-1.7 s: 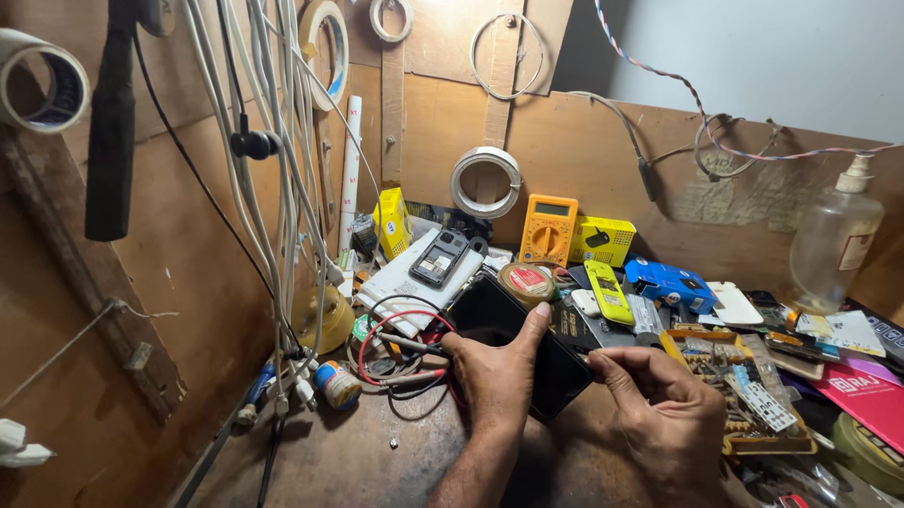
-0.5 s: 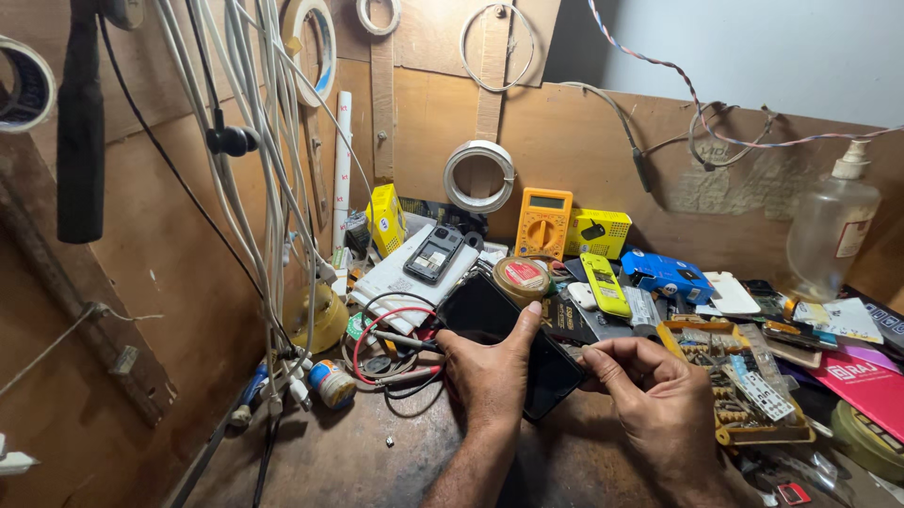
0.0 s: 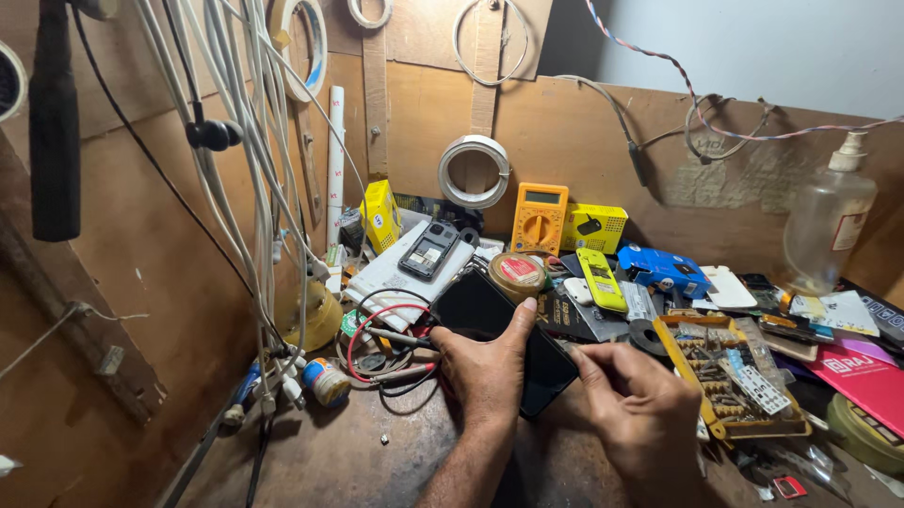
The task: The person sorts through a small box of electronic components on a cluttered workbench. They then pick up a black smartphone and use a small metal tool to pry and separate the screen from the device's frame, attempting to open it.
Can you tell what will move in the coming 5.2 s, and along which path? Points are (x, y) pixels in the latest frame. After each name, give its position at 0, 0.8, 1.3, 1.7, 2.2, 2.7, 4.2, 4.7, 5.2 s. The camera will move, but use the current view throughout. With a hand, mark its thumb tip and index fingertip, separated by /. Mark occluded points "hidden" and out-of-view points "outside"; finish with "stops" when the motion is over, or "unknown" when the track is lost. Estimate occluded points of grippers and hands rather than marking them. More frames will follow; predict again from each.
left hand: (531, 303)/(457, 324) (522, 303)/(450, 327) (524, 301)/(453, 323) (524, 302)/(451, 321) (520, 301)/(449, 323) (522, 301)/(452, 326) (539, 310)/(464, 314) (534, 311)/(458, 321) (537, 307)/(488, 296)
right hand: (578, 357)/(579, 346) (553, 384)/(558, 359) (575, 363)/(574, 358) (568, 370)/(570, 358) (556, 386)/(556, 357) (570, 366)/(571, 361) (577, 369)/(580, 365) (573, 376)/(576, 368) (580, 366)/(581, 360)

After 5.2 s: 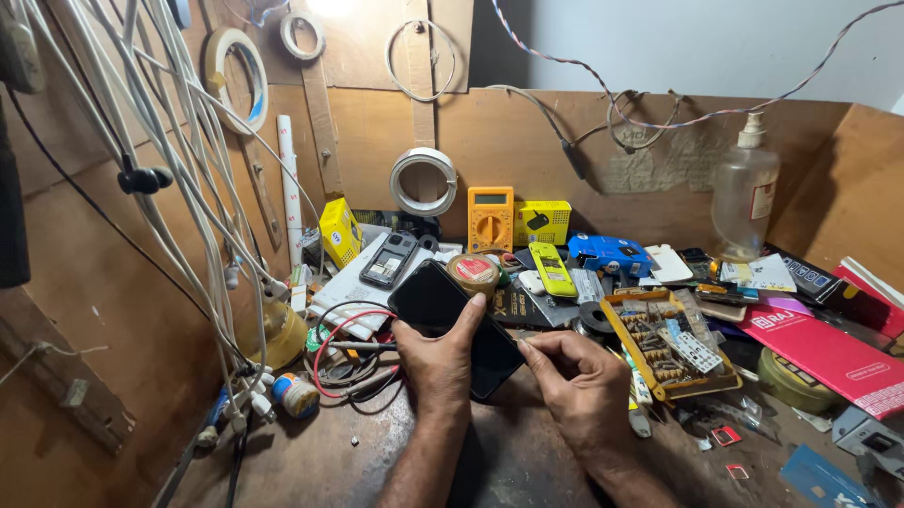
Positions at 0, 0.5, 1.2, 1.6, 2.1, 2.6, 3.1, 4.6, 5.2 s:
black smartphone: (455, 329) (454, 328) (450, 328) (454, 326) (454, 328) (451, 330) (451, 335) (466, 344) (468, 350)
left hand: (479, 301)/(438, 297) (461, 309)/(445, 291) (455, 308)/(439, 292) (455, 306)/(443, 292) (456, 308)/(445, 294) (456, 309)/(443, 294) (456, 311)/(438, 295) (470, 301)/(447, 292) (474, 309)/(447, 304)
right hand: (524, 350)/(525, 344) (519, 365)/(523, 354) (516, 363)/(519, 348) (529, 349)/(528, 344) (527, 353)/(526, 347) (520, 366)/(520, 354) (509, 374)/(511, 345) (536, 356)/(551, 356) (522, 374)/(529, 375)

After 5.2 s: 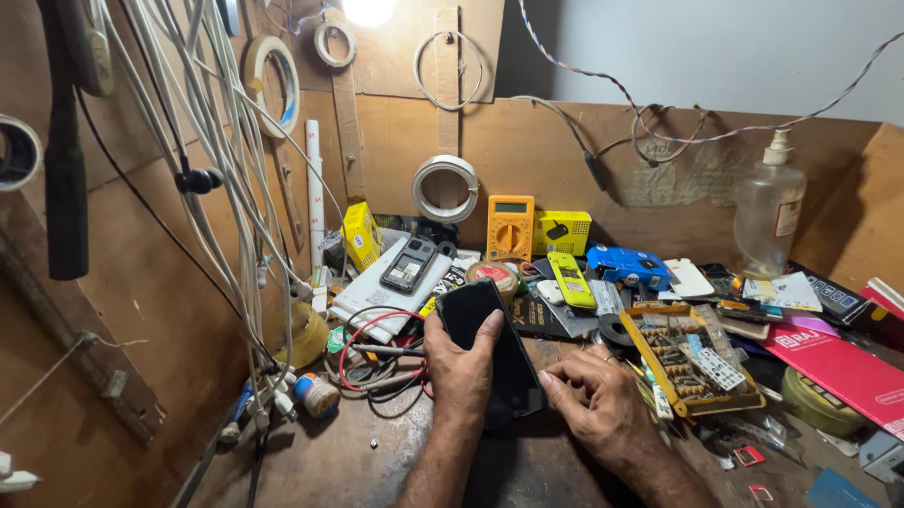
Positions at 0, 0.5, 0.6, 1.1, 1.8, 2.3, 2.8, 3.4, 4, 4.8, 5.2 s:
black smartphone: (490, 353) (494, 357) (494, 358) (491, 357) (489, 341) (485, 342) (486, 341) (486, 340) (476, 336) stops
small metal pry tool: hidden hidden hidden hidden hidden hidden hidden (566, 348) (544, 353) stops
left hand: (497, 312)/(470, 307) (506, 319)/(477, 314) (507, 319)/(476, 315) (504, 319)/(468, 314) (476, 303)/(475, 289) (467, 301)/(482, 294) (465, 299)/(479, 290) (467, 296)/(470, 291) (477, 293)/(468, 289) stops
right hand: (544, 380)/(550, 381) (541, 395)/(550, 398) (540, 396)/(552, 399) (537, 394)/(552, 396) (550, 364)/(576, 352) (551, 370)/(570, 365) (553, 374)/(555, 357) (569, 353)/(565, 353) (566, 353)/(564, 341) (552, 359)/(551, 348) (553, 359)/(550, 349)

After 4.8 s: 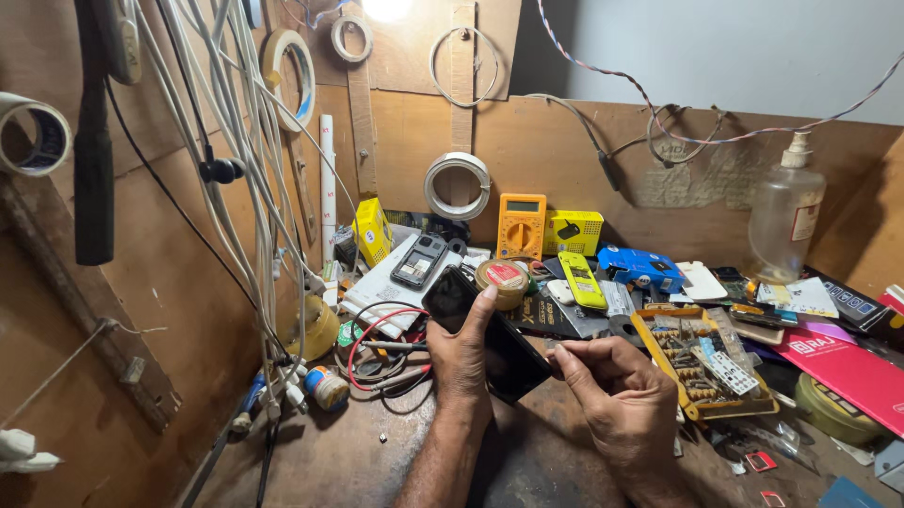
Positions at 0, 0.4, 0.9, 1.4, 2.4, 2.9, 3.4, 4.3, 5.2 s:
left hand: (489, 292)/(480, 285) (494, 291)/(483, 285) (492, 294)/(471, 287) (503, 306)/(467, 292) (501, 302)/(466, 290) (505, 300)/(465, 286) (502, 303)/(464, 289) (501, 302)/(457, 298) (487, 311)/(451, 299)
right hand: (562, 359)/(562, 347) (564, 358)/(561, 348) (561, 354)/(562, 346) (567, 353)/(566, 347) (563, 358)/(563, 351) (559, 362)/(558, 351) (559, 361)/(559, 351) (560, 357)/(559, 351) (541, 376)/(543, 361)

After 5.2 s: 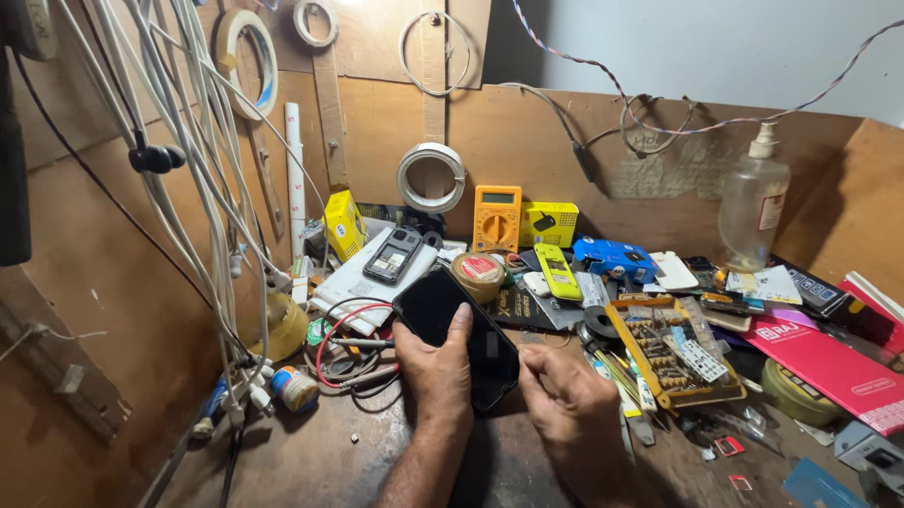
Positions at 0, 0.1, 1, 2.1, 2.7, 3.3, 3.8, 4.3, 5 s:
black smartphone: (458, 337) (456, 339) (455, 336) (481, 339) (510, 326) (534, 317) (480, 326) (471, 327) (472, 326)
small metal pry tool: (520, 349) (517, 350) (549, 339) hidden (545, 376) stops
left hand: (466, 308)/(430, 297) (464, 308)/(426, 297) (453, 309)/(427, 300) (476, 307)/(466, 284) (504, 316)/(502, 273) (503, 300)/(465, 306) (459, 282)/(470, 283) (467, 290)/(460, 284) (475, 294)/(466, 283)
right hand: (521, 373)/(523, 358) (518, 380)/(521, 356) (557, 337)/(557, 336) (535, 344)/(543, 333) (541, 336)/(579, 278) (581, 330)/(587, 325) (523, 365)/(523, 344) (521, 366)/(512, 339) (523, 375)/(517, 346)

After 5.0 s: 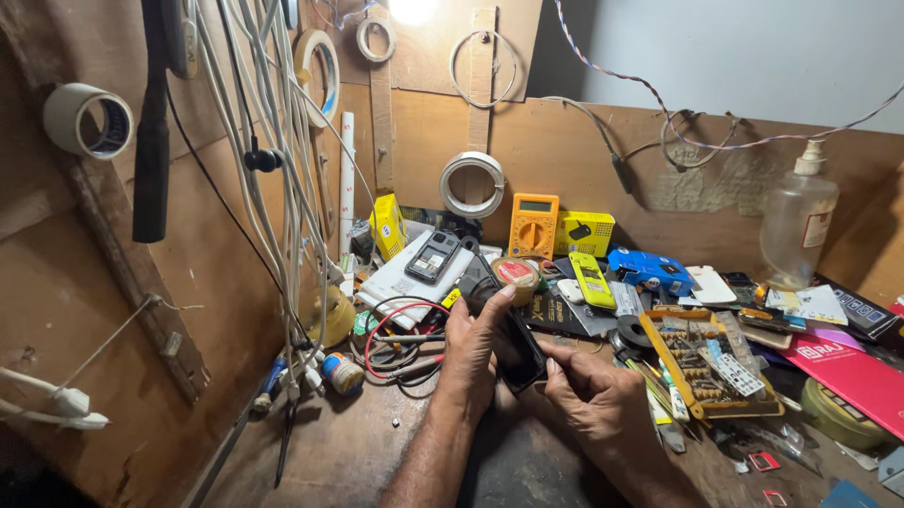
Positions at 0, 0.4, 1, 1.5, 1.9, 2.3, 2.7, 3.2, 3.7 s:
left hand: (508, 292)/(498, 282) (513, 293)/(503, 281) (509, 296)/(499, 279) (469, 284)/(493, 283) (466, 285)/(487, 283) (471, 284)/(491, 285) (476, 285)/(497, 287) (477, 286)/(500, 285) (470, 284)/(495, 288)
right hand: (550, 372)/(545, 345) (549, 372)/(542, 340) (544, 367)/(545, 316) (526, 356)/(523, 338) (510, 335)/(509, 326) (503, 308)/(507, 303) (499, 292)/(505, 290) (509, 286)/(502, 289) (554, 360)/(553, 332)

